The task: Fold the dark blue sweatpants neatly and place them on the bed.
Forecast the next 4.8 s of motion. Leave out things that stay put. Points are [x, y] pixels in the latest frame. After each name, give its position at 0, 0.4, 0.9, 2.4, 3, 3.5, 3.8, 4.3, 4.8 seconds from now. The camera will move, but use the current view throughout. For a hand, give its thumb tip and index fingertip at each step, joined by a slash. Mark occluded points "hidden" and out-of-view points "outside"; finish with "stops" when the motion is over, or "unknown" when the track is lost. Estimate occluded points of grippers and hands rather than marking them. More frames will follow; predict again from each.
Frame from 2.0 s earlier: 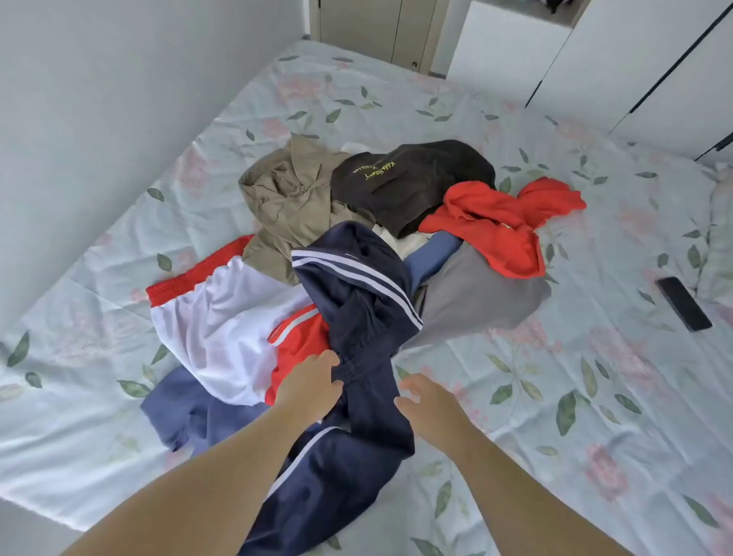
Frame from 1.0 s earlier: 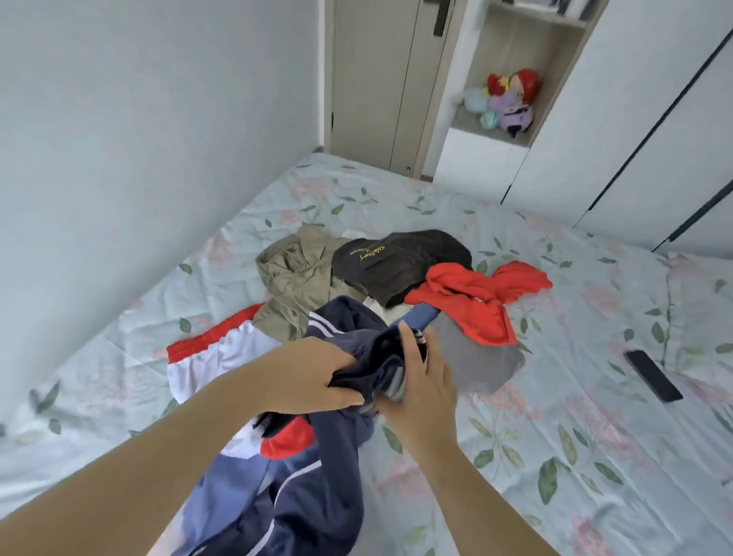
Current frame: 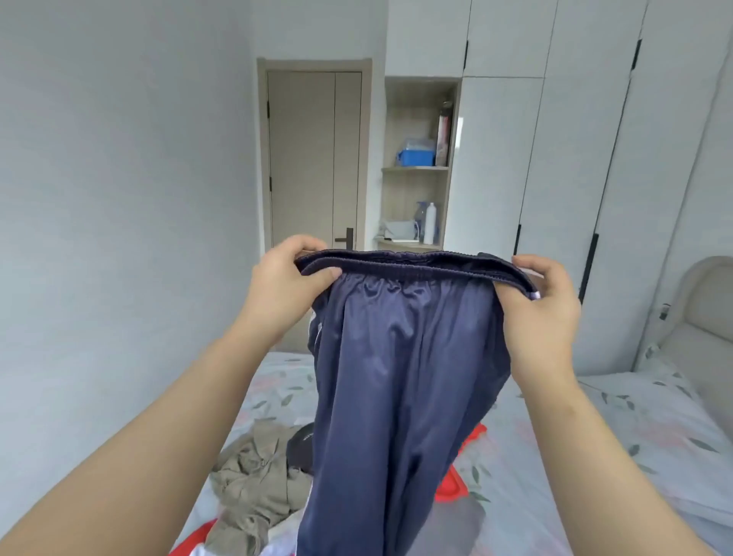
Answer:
dark blue sweatpants with white stripes: [395, 395] [398, 461] [406, 452] outside outside outside outside outside [724, 424]
left hand: [332, 268]/[330, 256] [339, 330]/[336, 322] [354, 321]/[350, 317] [554, 403]/[562, 417] [632, 508]/[625, 513] outside/[618, 516] [639, 530]/[610, 474] [591, 369]/[589, 376] [672, 151]/[639, 179]
right hand: [498, 275]/[511, 257] [471, 352]/[477, 347] [478, 344]/[474, 339] outside [694, 540]/outside [705, 529]/[670, 545] outside/[659, 513] [722, 372]/[716, 375] outside

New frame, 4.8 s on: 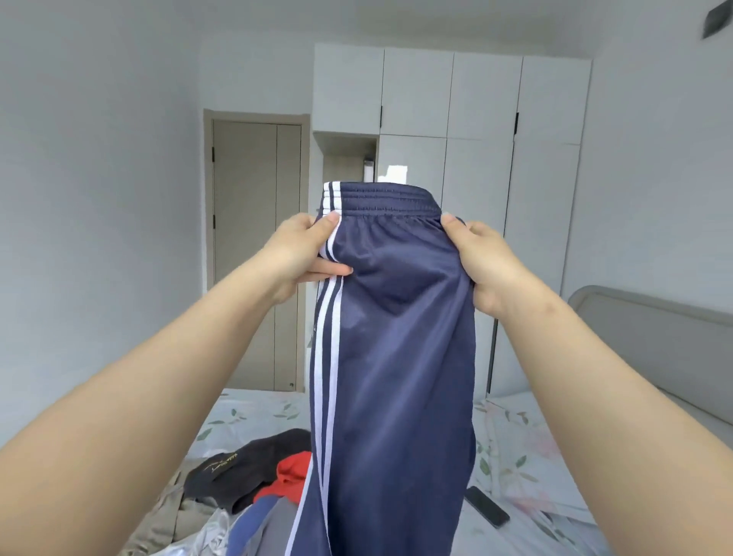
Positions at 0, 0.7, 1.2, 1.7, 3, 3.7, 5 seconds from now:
dark blue sweatpants with white stripes: [392, 390] [399, 485] [397, 439] [399, 372] outside outside outside
left hand: [337, 208]/[340, 225] [351, 353]/[352, 374] [356, 312]/[358, 314] [338, 247]/[348, 247] outside outside outside
right hand: [438, 212]/[435, 230] [435, 371]/[439, 385] [430, 324]/[424, 320] [448, 270]/[441, 274] outside outside outside

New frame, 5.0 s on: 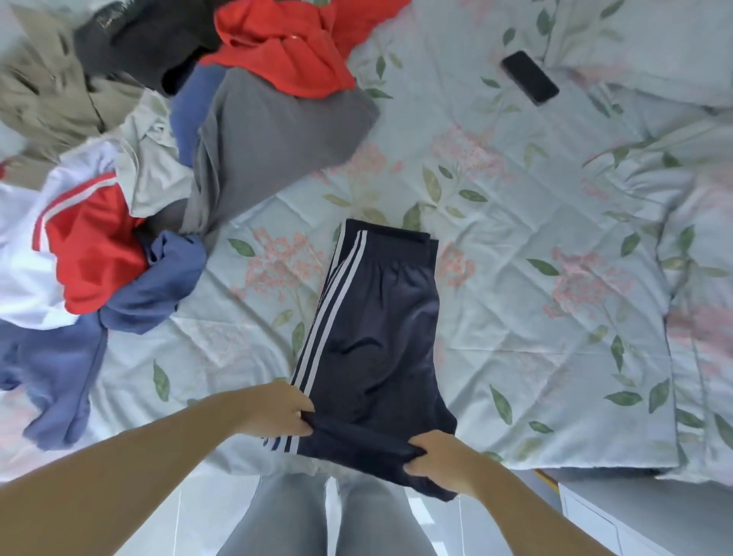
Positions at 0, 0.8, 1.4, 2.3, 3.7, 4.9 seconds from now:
dark blue sweatpants with white stripes: [372, 361] [391, 292] [389, 289] [388, 302] [551, 219] [569, 213]
left hand: [307, 423]/[293, 431] [359, 207]/[362, 209] [340, 234]/[336, 224] [342, 274]/[321, 277] [546, 237]/[544, 212] [220, 283]/[204, 247]
right hand: [409, 464]/[422, 466] [457, 228]/[464, 223] [447, 266]/[449, 276] [409, 301]/[446, 304] [555, 242]/[576, 225] [259, 253]/[263, 225]

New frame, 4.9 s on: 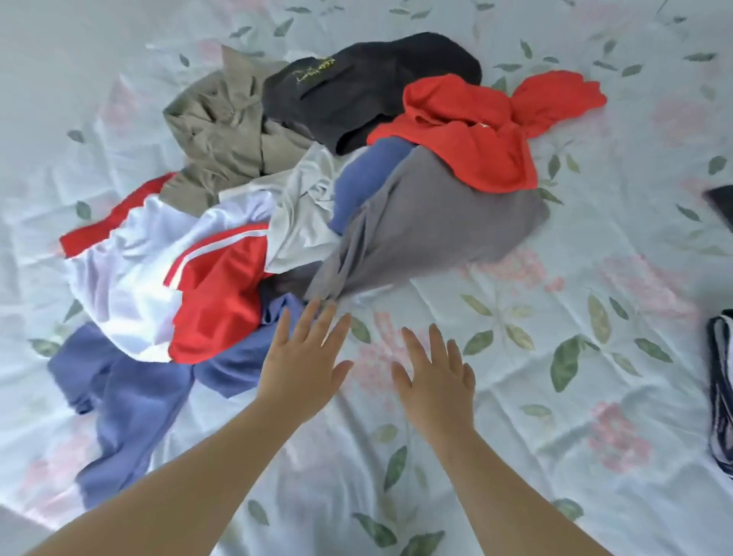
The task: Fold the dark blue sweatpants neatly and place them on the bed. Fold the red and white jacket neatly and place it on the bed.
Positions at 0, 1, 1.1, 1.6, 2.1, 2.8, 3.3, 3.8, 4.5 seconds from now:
red and white zip jacket: [172, 281] [194, 259] [204, 251] [314, 268] [330, 249] [346, 238] [383, 261] [381, 222] [398, 269]
left hand: [337, 377]/[332, 328] [124, 269]/[129, 278] [96, 266]/[107, 252] [143, 203]/[168, 191] outside/[113, 29] outside unknown
right hand: [394, 359]/[404, 323] [284, 364]/[309, 304] [280, 356]/[312, 287] [202, 398]/[251, 242] [524, 166]/[537, 138] unknown

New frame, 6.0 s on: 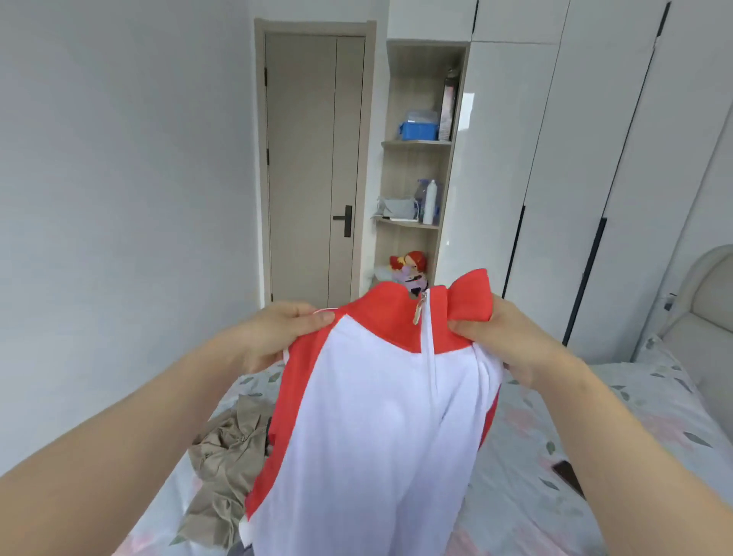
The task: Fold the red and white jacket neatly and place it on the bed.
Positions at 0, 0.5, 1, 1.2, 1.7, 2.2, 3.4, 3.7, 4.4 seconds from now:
red and white zip jacket: [378, 430] [416, 432] outside outside outside hidden outside outside outside
left hand: [336, 321]/[335, 337] [331, 282]/[338, 294] [366, 409]/[354, 429] [370, 432]/[356, 458] [298, 479]/[313, 506] [344, 433]/[369, 453] [431, 477]/[421, 464] [461, 552]/[462, 520] outside
right hand: [444, 321]/[440, 298] [499, 322]/[482, 329] [532, 451]/[523, 456] [539, 477]/[546, 496] outside outside [508, 491]/[510, 481] [515, 548]/[509, 527] outside

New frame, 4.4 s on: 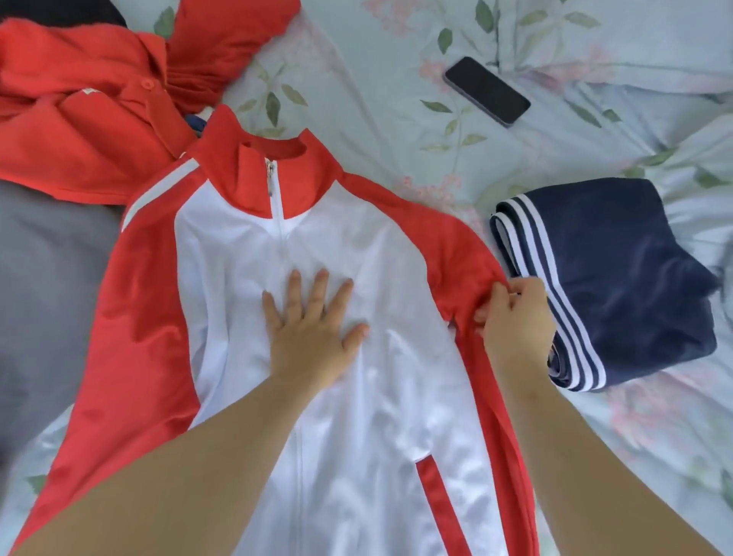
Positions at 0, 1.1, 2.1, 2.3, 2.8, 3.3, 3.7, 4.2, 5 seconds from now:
red and white zip jacket: [309, 378] [322, 393] [228, 452] [218, 444] [275, 438] [284, 443] outside [284, 458] [291, 475]
left hand: [363, 322]/[345, 275] [344, 329]/[335, 294] outside outside outside outside unknown
right hand: [497, 284]/[493, 288] [554, 268]/[622, 193] [211, 502]/[224, 424] [206, 504]/[223, 424] [208, 511]/[221, 427] [213, 514]/[228, 424] [203, 513]/[228, 426] outside/[262, 513] outside

